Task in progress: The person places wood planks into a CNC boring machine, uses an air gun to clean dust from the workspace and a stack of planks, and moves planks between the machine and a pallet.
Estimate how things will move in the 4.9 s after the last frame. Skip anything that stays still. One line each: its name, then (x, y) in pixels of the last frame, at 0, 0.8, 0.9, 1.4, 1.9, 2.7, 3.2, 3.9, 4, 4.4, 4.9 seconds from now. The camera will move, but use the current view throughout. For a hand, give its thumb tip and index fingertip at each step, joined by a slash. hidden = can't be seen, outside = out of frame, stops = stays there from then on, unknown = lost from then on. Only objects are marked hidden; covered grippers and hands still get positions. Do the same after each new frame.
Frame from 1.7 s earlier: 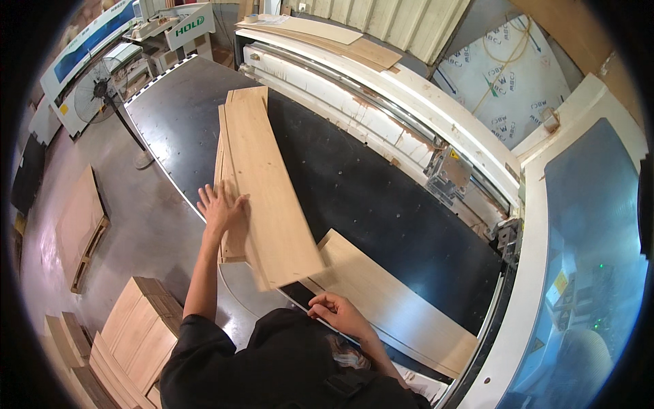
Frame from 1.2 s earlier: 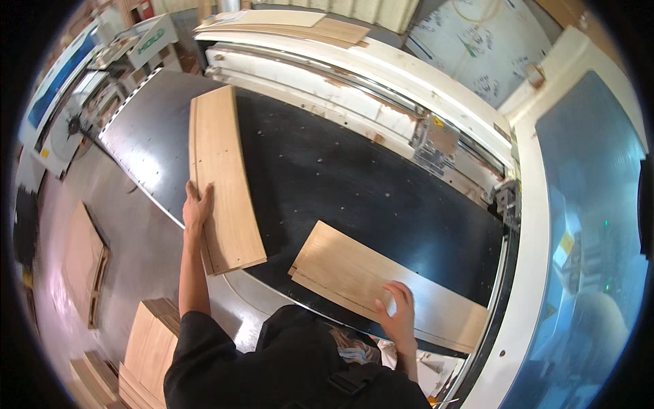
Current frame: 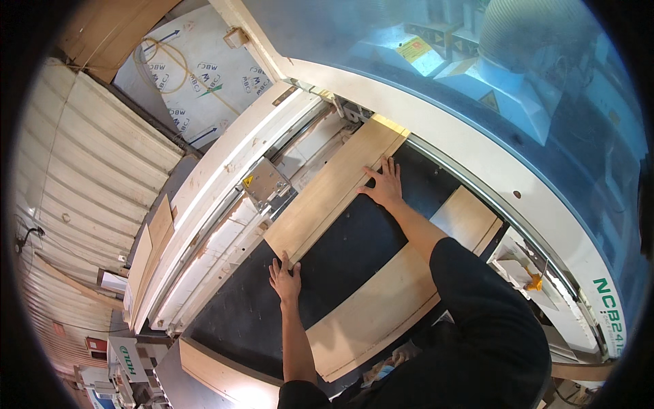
light wood plank: (332, 189) (330, 181) (330, 181) (326, 188) (332, 189) (337, 181) (371, 153) stops
yellow air gun: (534, 282) (534, 282) (534, 282) (534, 282) (534, 282) (534, 282) (534, 282) (527, 266) (543, 260) (522, 263) (522, 268)
left hand: (300, 265)/(285, 251) (303, 243)/(293, 234) (304, 242)/(292, 234) (305, 242)/(284, 238) (307, 240)/(284, 236) (308, 242)/(286, 238) (307, 236)/(288, 232) (326, 249)/(309, 236) (325, 249)/(309, 236) (315, 250)/(299, 238) (313, 252)/(298, 241)
right hand: (359, 191)/(369, 167) (362, 184)/(379, 156) (363, 183)/(382, 154) (365, 180)/(382, 147) (367, 180)/(383, 147) (366, 180)/(382, 151) (461, 246)/(466, 235) (517, 273)/(524, 266) (519, 267)/(524, 264) (515, 275)/(519, 271) (516, 276)/(518, 269)

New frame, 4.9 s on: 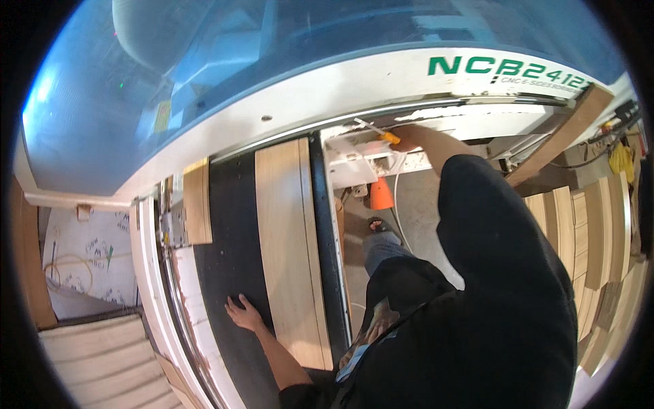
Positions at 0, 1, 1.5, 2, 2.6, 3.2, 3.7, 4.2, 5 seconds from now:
yellow air gun: (390, 137) (384, 137) (390, 135) (390, 135) (398, 127) (398, 122) (400, 121) (401, 123) (400, 127)
left hand: (240, 296)/(227, 298) (240, 294)/(230, 298) (242, 293)/(231, 296) (244, 296)/(232, 298) (261, 273)/(246, 271) (275, 265)/(260, 266) (273, 267)/(261, 268) (271, 269)/(261, 268) (268, 270)/(259, 269)
right hand: (391, 148)/(389, 141) (387, 145)/(386, 136) (389, 146)/(388, 137) (394, 146)/(394, 137) (397, 139)/(401, 134) (397, 136)/(401, 131) (400, 136)/(393, 123) (400, 144)/(398, 134) (399, 144)/(399, 135)

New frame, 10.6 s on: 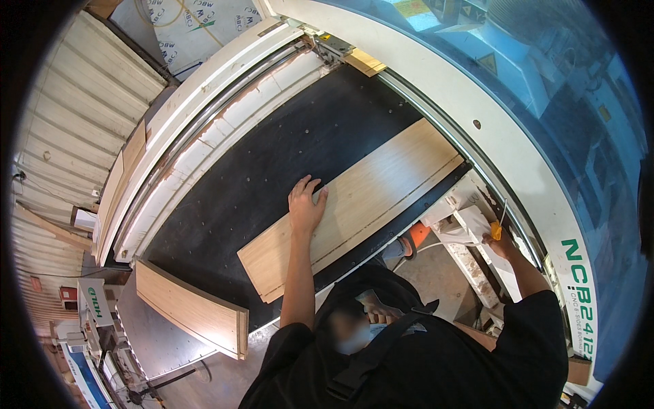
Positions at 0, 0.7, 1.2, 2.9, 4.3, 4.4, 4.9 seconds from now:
light wood plank: (365, 62) (365, 62) (365, 62) (365, 62) (296, 156) (296, 157) (300, 151)
yellow air gun: (496, 230) (496, 229) (506, 236) (366, 181) (390, 204) (435, 182) (505, 229)
left hand: (325, 189)/(317, 181) (325, 189)/(318, 181) (332, 191)/(326, 182) (339, 207)/(347, 211) (284, 164)/(273, 149) stops
right hand: (484, 236)/(487, 230) (483, 236)/(486, 229) (491, 236)/(494, 231) (355, 184)/(360, 181) (379, 208)/(382, 210) (425, 183)/(430, 190) (499, 225)/(507, 222)

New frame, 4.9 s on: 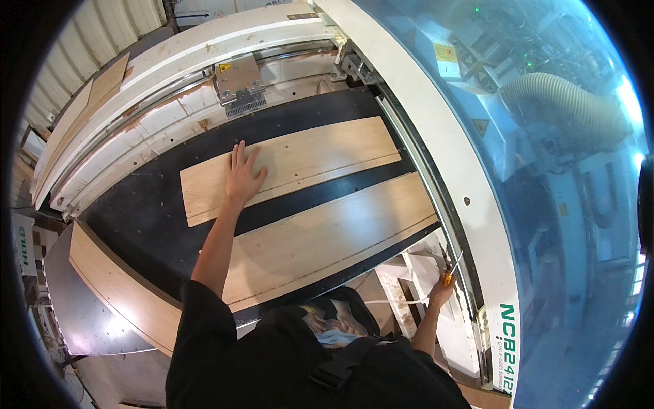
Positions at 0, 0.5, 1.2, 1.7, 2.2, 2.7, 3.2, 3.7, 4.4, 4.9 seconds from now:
light wood plank: (291, 162) (290, 162) (264, 189) (205, 255) (143, 299) (128, 301) (130, 297) (121, 290) stops
light wood plank: (327, 238) (327, 238) (327, 238) (327, 238) (327, 238) (327, 238) (316, 243) (319, 202) (295, 115) (305, 109)
left hand: (265, 168)/(257, 146) (208, 215)/(187, 196) (175, 232)/(163, 233) (130, 299)/(124, 302) (149, 310)/(130, 322) (130, 306)/(117, 316) (126, 305)/(113, 312) (214, 235)/(199, 208) (227, 169)/(222, 157) (239, 155)/(235, 145)
right hand: (444, 274)/(450, 272) (407, 214)/(412, 203) (384, 152)/(391, 159) (339, 196)/(342, 205) (255, 310)/(252, 314) (267, 267)/(264, 271) (336, 276)/(334, 252) (326, 229)/(325, 207) (313, 134)/(318, 118) (327, 124)/(340, 113)

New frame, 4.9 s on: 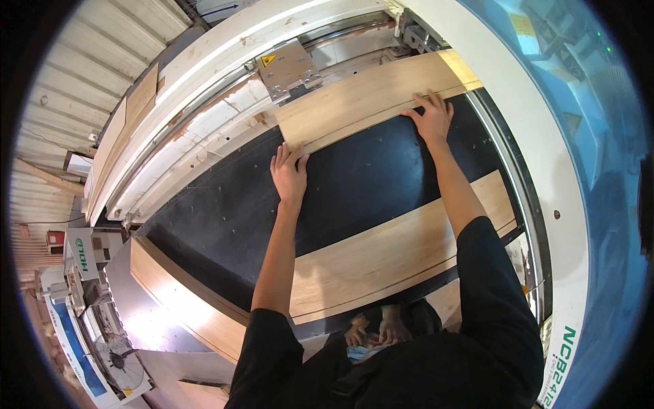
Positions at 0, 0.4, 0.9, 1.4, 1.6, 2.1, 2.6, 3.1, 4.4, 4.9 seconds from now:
light wood plank: (376, 96) (378, 99) (375, 101) (372, 100) (373, 99) (373, 96) (377, 97) (415, 84) stops
yellow air gun: (517, 293) (517, 293) (517, 293) (517, 293) (517, 293) (517, 293) (517, 293) (517, 293) (512, 288) (499, 269)
left hand: (306, 156)/(300, 145) (313, 153)/(304, 142) (318, 150)/(291, 139) (321, 147)/(291, 135) (320, 147)/(292, 136) (318, 145)/(289, 135) (314, 153)/(287, 140) (303, 146)/(280, 139) (328, 170)/(307, 154) (323, 170)/(304, 156)
right hand: (403, 111)/(416, 98) (409, 111)/(431, 91) (408, 113)/(431, 88) (412, 111)/(434, 87) (414, 111)/(436, 88) (409, 109)/(433, 86) (410, 105)/(429, 92) (468, 193)/(468, 184) (508, 284)/(512, 279) (493, 266)/(492, 268)

